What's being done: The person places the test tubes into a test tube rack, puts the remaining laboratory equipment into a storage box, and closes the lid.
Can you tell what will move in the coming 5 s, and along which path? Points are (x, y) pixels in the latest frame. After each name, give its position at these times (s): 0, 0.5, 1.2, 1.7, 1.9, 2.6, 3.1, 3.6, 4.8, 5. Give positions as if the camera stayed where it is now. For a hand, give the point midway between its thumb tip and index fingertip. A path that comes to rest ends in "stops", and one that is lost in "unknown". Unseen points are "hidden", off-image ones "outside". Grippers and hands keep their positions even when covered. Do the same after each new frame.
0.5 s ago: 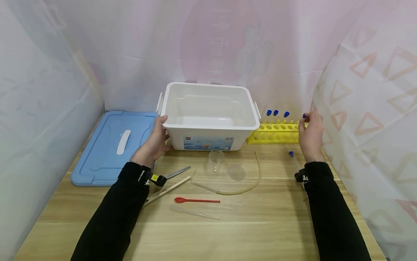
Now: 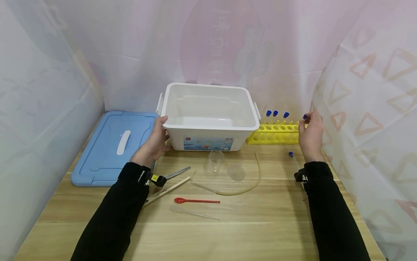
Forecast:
clear test tube with blue cap: (298, 171) (298, 171) (298, 171) (298, 171) (298, 171) (298, 171) (299, 167) (301, 159) (312, 129) (314, 126)
right hand: (298, 118) (301, 117) (289, 136) (287, 148) (286, 152) (286, 156) (286, 152) (290, 142) (314, 117) (318, 115)

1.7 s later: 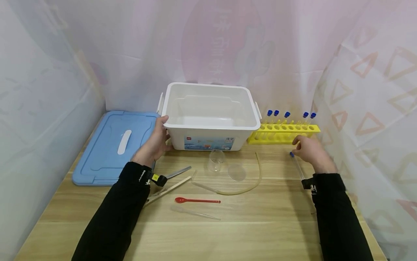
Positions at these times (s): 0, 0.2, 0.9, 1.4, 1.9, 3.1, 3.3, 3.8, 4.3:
clear test tube with blue cap: (299, 171) (299, 171) (299, 171) (300, 167) (302, 159) (313, 129) (316, 126) (322, 122) (323, 118)
right hand: (288, 148) (287, 152) (287, 156) (287, 152) (291, 141) (315, 117) (319, 114) (327, 108) (326, 106)

